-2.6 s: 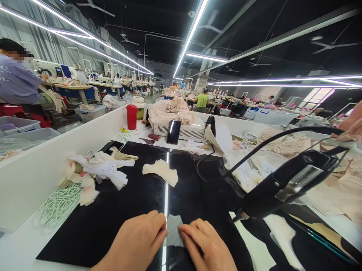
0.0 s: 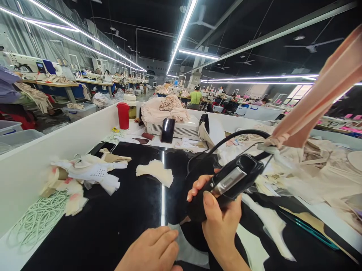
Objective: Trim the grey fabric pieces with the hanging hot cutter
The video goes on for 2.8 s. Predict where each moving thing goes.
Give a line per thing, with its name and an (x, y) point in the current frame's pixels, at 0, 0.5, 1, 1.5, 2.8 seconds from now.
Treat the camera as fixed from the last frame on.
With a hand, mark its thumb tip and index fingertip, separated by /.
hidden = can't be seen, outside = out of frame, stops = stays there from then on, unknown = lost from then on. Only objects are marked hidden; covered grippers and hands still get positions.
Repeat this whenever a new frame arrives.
black hot cutter: (225, 186) (222, 188) (218, 186) (218, 183) (242, 193)
left hand: (184, 268)/(175, 251) (185, 269)/(174, 251) (185, 268)/(173, 251) outside/(178, 244) outside/(181, 237)
right hand: (205, 189)/(215, 178) (203, 188)/(213, 174) (199, 186)/(209, 175) (199, 184)/(209, 172) (223, 190)/(232, 178)

